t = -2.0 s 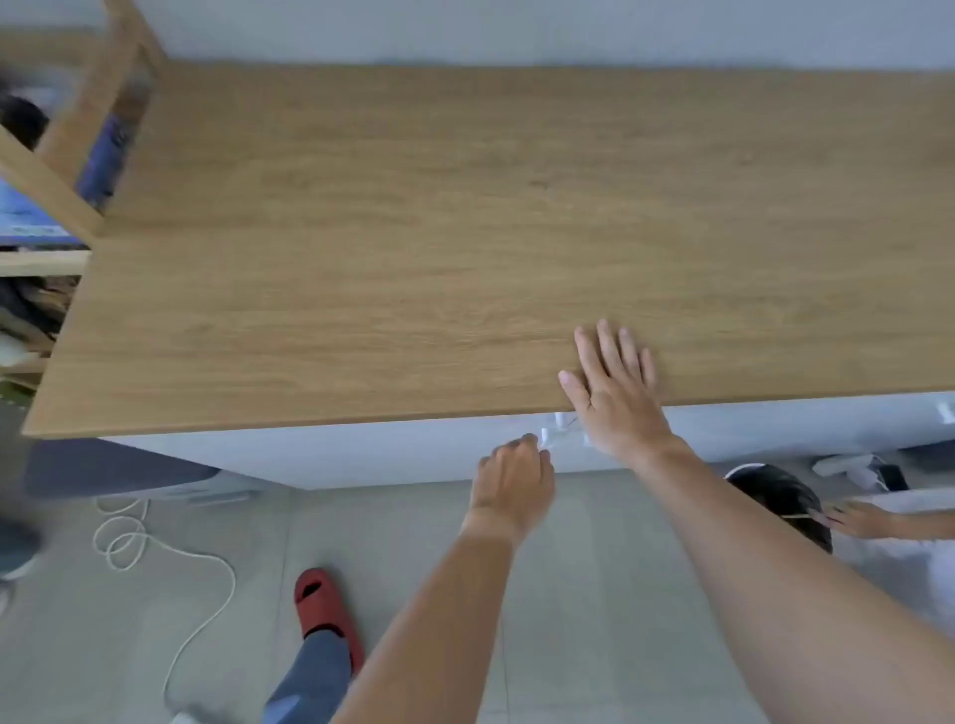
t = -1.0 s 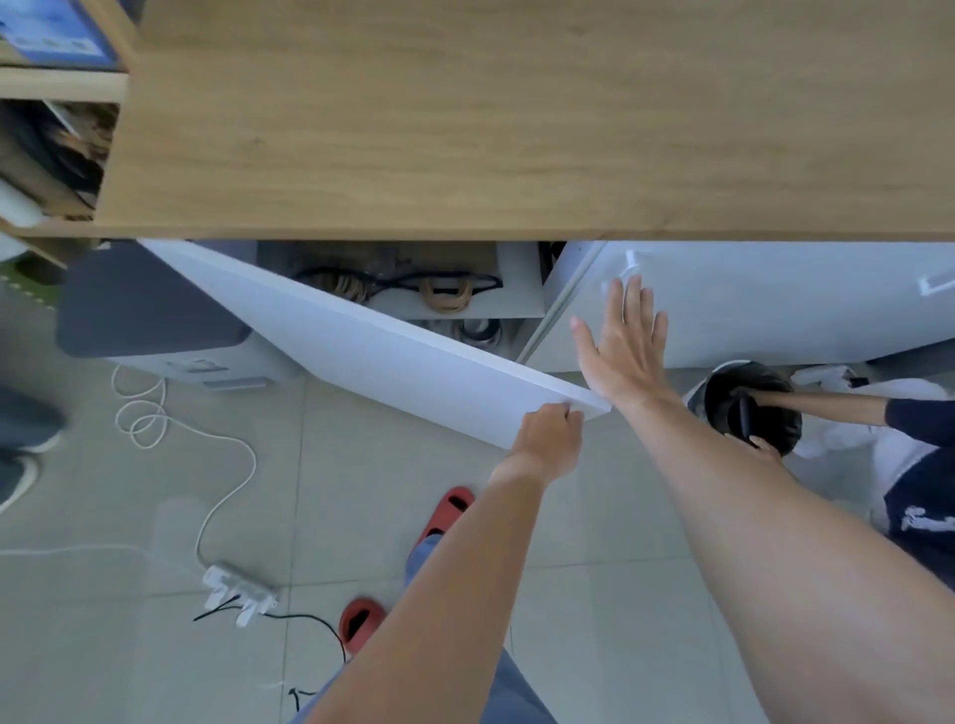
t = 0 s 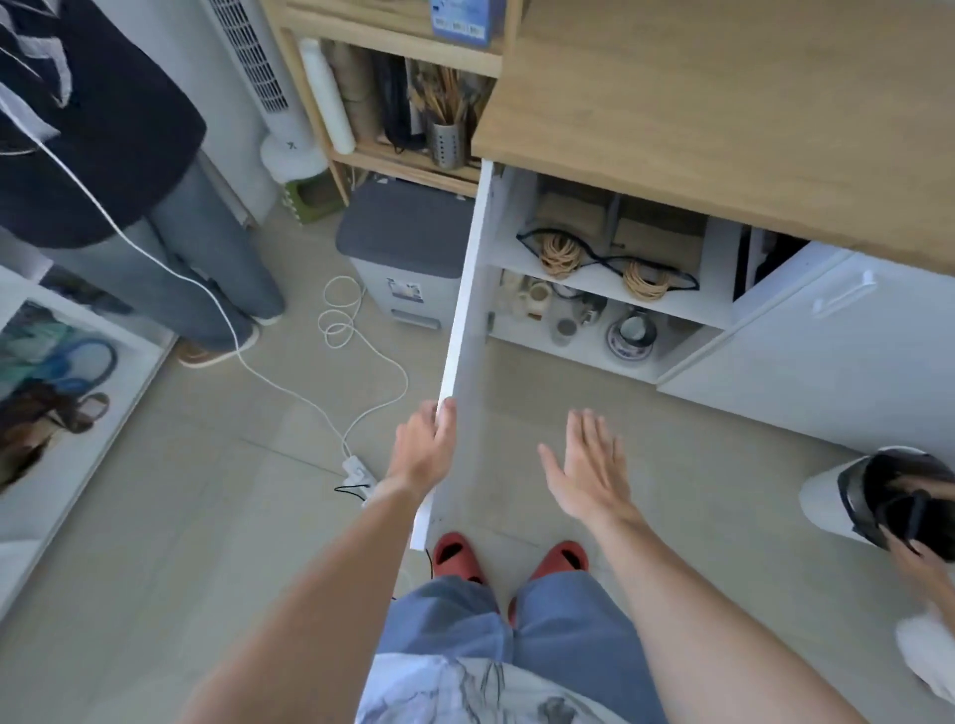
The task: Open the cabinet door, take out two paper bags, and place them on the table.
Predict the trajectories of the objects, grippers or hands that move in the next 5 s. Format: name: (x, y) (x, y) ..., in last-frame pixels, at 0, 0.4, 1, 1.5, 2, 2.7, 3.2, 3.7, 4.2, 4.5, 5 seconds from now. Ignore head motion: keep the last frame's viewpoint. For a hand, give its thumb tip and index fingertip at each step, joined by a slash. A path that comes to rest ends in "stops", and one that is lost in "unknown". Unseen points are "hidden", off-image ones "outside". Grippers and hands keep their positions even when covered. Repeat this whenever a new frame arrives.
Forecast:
white cabinet door: (464, 351) (422, 362) (397, 322) stops
narrow striped pouch of paper bags: (567, 221) (567, 221) (567, 221) (566, 212) (553, 249) (576, 295) (637, 169) (652, 72) (650, 50) (651, 60) (651, 60)
left hand: (443, 396)/(440, 432) (348, 373)/(343, 398) (488, 290)/(491, 281) (531, 206)/(521, 204) (530, 235)/(519, 260) (545, 299)/(527, 276) (600, 167)/(575, 141) (623, 61)/(612, 39) (624, 40)/(606, 28) (585, 66)/(567, 89) (571, 245)/(559, 253)
right hand: (546, 442)/(579, 408) (506, 403)/(535, 366) (561, 318)/(583, 292) (581, 212)/(610, 211) (546, 249)/(574, 270) (565, 317)/(637, 291) (640, 193)/(724, 148) (657, 84)/(711, 56) (657, 53)/(707, 37) (694, 111)/(721, 113) (656, 274)/(683, 268)

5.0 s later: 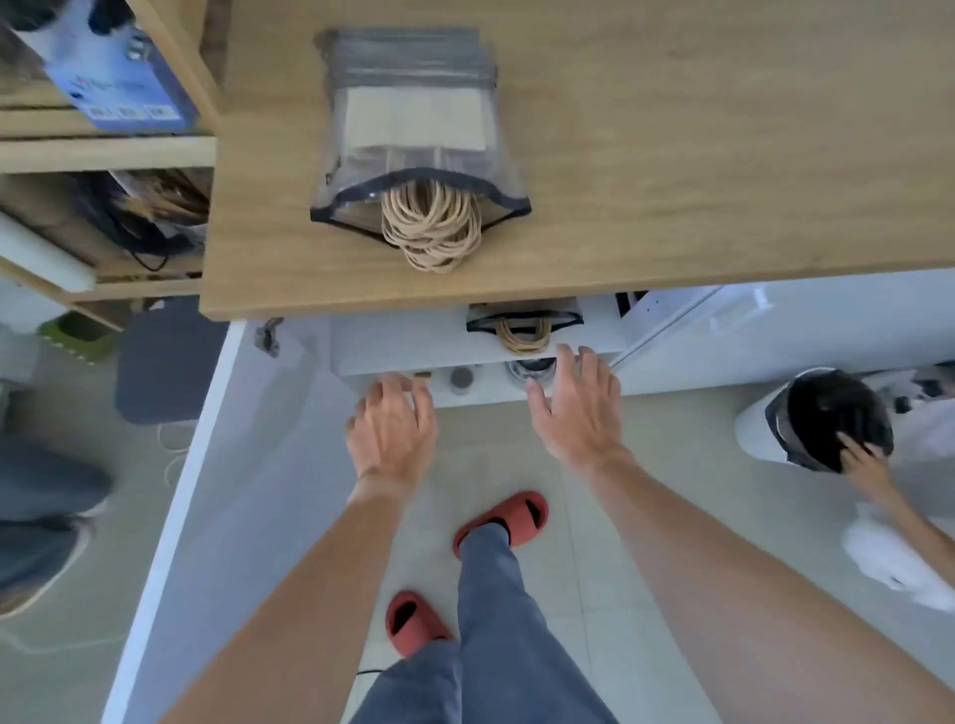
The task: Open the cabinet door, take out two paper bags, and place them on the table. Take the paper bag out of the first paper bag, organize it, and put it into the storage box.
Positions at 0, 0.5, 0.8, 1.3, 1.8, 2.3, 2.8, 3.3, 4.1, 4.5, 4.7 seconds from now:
wide striped pouch of paper bags: (522, 315) (517, 292) (519, 281) (517, 377) (565, 467) (636, 332) (653, 140) (640, 71) stops
left hand: (414, 386)/(405, 393) (474, 318)/(455, 314) (487, 282)/(460, 285) (487, 379)/(461, 385) (501, 488)/(461, 451) (558, 358)/(501, 313) (601, 183)/(538, 153) (587, 119)/(527, 95) (473, 213)/(439, 180) (454, 219)/(429, 209) (440, 234)/(432, 234)
right hand: (535, 381)/(563, 355) (538, 299)/(564, 290) (519, 307)/(566, 279) (514, 399)/(564, 361) (559, 546)/(651, 467) (632, 413)/(743, 328) (653, 205)/(724, 143) (636, 137)/(700, 83) (496, 258)/(501, 219) (503, 244)/(500, 162) (503, 238)/(501, 158)

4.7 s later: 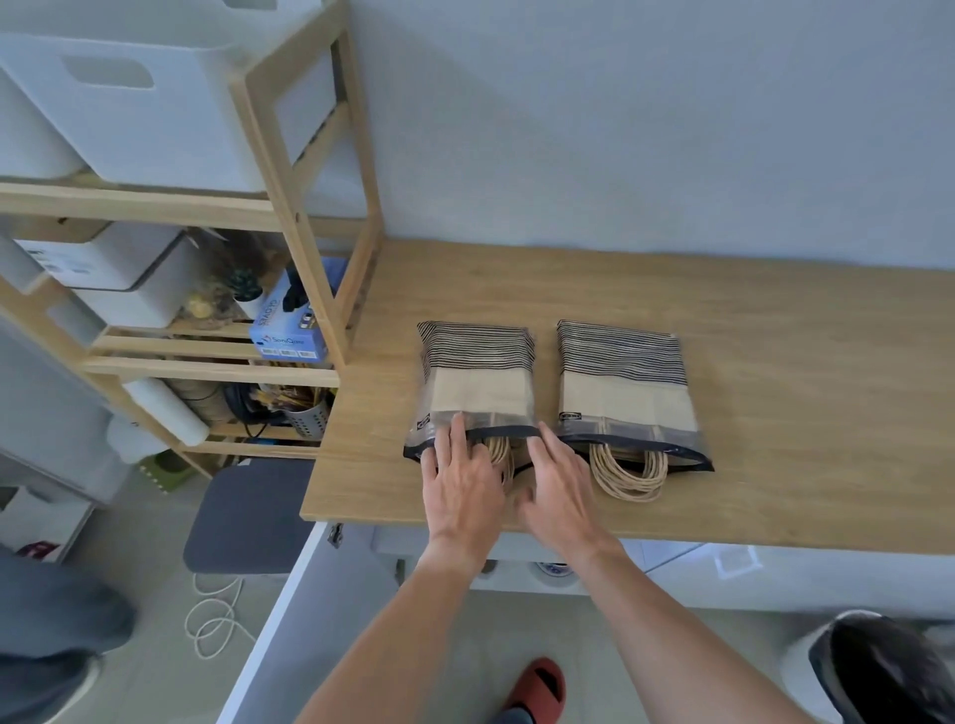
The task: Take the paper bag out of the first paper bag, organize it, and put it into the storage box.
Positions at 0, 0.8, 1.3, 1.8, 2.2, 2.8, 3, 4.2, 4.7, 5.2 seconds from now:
narrow striped pouch of paper bags: (476, 385) (471, 393) (467, 394) (465, 394) (462, 396) (473, 408) (480, 410) (487, 351) (486, 331) (485, 341)
stack of brown paper bags: hidden hidden hidden hidden hidden (497, 490) (492, 493) (490, 405) (504, 413) (474, 477)
left hand: (482, 484)/(476, 485) (486, 504)/(473, 512) (491, 505)/(474, 520) (489, 490)/(478, 518) (492, 503)/(475, 526) (471, 448)/(449, 422) (469, 430)/(448, 406) (455, 345)/(427, 354) (471, 360)/(441, 375) (466, 484)/(461, 474)
right hand: (528, 493)/(531, 435) (508, 474)/(511, 432) (501, 470)/(505, 434) (500, 461)/(495, 428) (518, 461)/(509, 454) (545, 492)/(534, 488) (536, 511)/(530, 502) (544, 412)/(512, 387) (557, 447)/(525, 413) (478, 570)/(498, 496)

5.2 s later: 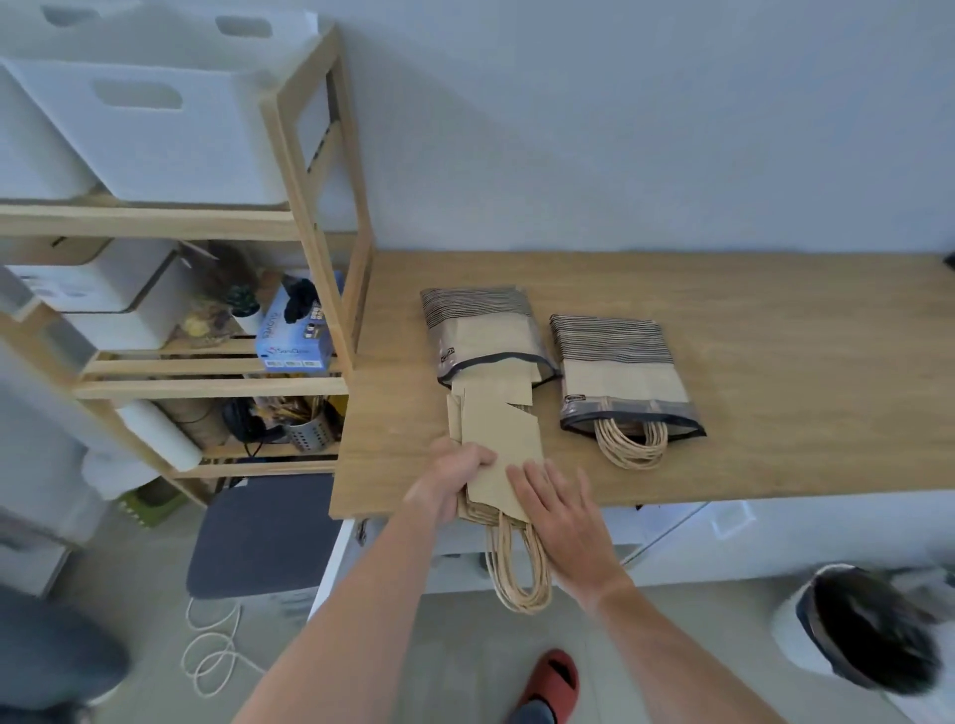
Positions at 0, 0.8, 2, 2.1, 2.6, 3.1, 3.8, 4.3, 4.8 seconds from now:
stack of brown paper bags: (500, 455) (488, 465) (547, 431) (546, 432) (559, 437) (554, 442) (550, 442) (558, 445) (565, 451)
left hand: (495, 461)/(489, 452) (475, 457)/(476, 414) (537, 391)/(560, 415) (534, 395)/(556, 418) (558, 399)/(544, 402) (557, 406)/(524, 398) (558, 402)/(527, 401) (532, 437)/(545, 436) (530, 476)/(540, 441)
right hand: (511, 541)/(521, 472) (514, 532)/(491, 466) (535, 428)/(533, 407) (532, 424)/(534, 401) (549, 429)/(544, 411) (547, 434)/(547, 422) (551, 438)/(551, 419) (540, 453)/(536, 438) (585, 451)/(574, 456)

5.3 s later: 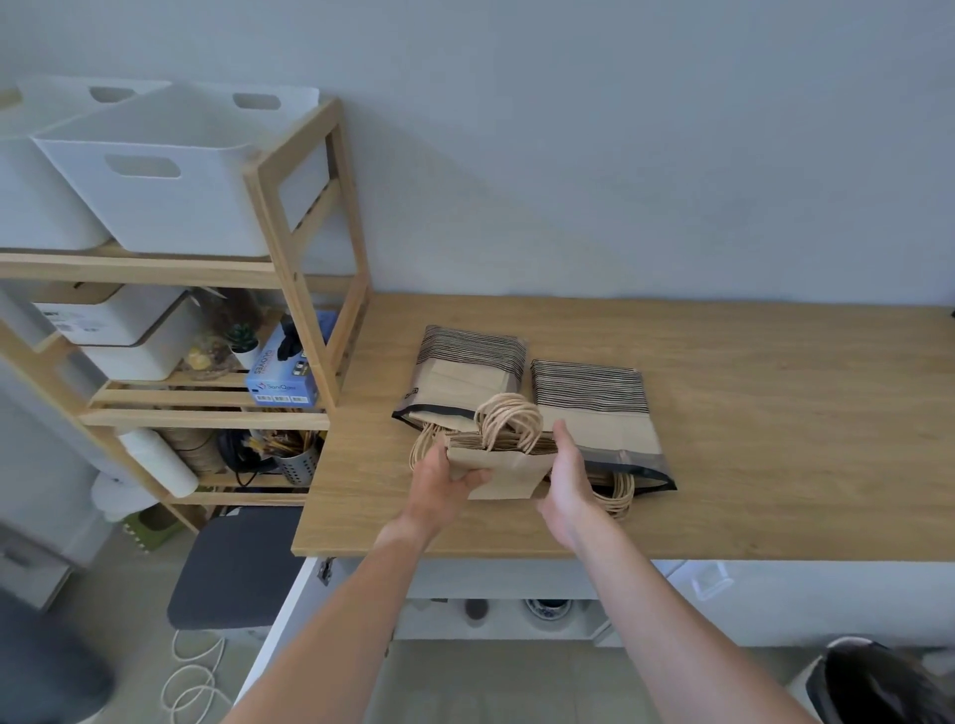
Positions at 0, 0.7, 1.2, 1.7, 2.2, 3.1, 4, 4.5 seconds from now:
stack of brown paper bags: (501, 466) (501, 472) (508, 469) (518, 338) (342, 47) (16, 116) (44, 159) (44, 143)
left hand: (490, 475)/(475, 444) (483, 470)/(475, 437) (486, 469)/(480, 450) (501, 342)/(501, 316) (317, 109)/(318, 57) outside outside outside
right hand: (560, 407)/(543, 431) (521, 446)/(510, 433) (524, 466)/(515, 459) (519, 334)/(509, 318) (376, 120)/(347, 60) (50, 145)/(47, 140) (64, 195)/(38, 144) (29, 102)/(55, 77)

